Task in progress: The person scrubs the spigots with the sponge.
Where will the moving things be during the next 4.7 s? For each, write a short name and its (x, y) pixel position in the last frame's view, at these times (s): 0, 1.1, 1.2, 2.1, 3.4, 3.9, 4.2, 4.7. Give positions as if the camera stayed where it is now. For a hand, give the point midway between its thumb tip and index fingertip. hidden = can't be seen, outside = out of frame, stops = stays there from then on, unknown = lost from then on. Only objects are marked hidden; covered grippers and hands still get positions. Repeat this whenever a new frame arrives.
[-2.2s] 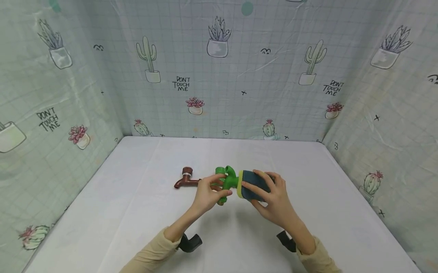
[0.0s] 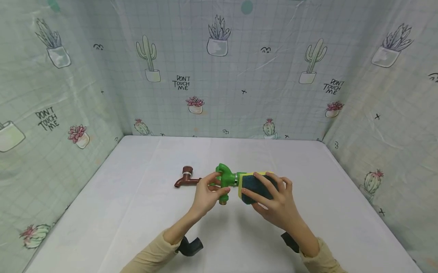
green spigot: (227, 180) (238, 196) (239, 197) (236, 192) (236, 194) (229, 183) (221, 180) (220, 187)
yellow and dark blue sponge: (257, 187) (255, 182) (254, 181) (256, 185) (260, 179) (261, 193) (271, 192) (273, 193)
left hand: (227, 182) (241, 194) (243, 196) (237, 189) (236, 193) (228, 183) (219, 178) (211, 185)
right hand: (247, 196) (251, 187) (251, 189) (248, 194) (252, 188) (255, 202) (262, 200) (266, 200)

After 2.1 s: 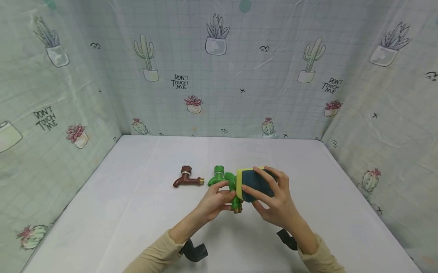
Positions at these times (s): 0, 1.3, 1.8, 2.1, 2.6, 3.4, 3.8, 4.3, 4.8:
green spigot: (234, 191) (235, 193) (227, 182) (220, 179) (219, 187) (224, 199) (222, 202) stops
yellow and dark blue sponge: (255, 184) (258, 178) (259, 192) (269, 191) (271, 192) (272, 193) (270, 192) (274, 192) (270, 190)
left hand: (236, 189) (235, 192) (226, 182) (217, 177) (210, 184) (215, 196) (208, 201) (201, 202) (188, 186)
right hand: (246, 194) (250, 187) (253, 201) (261, 199) (265, 199) (264, 200) (263, 199) (266, 197) (264, 195)

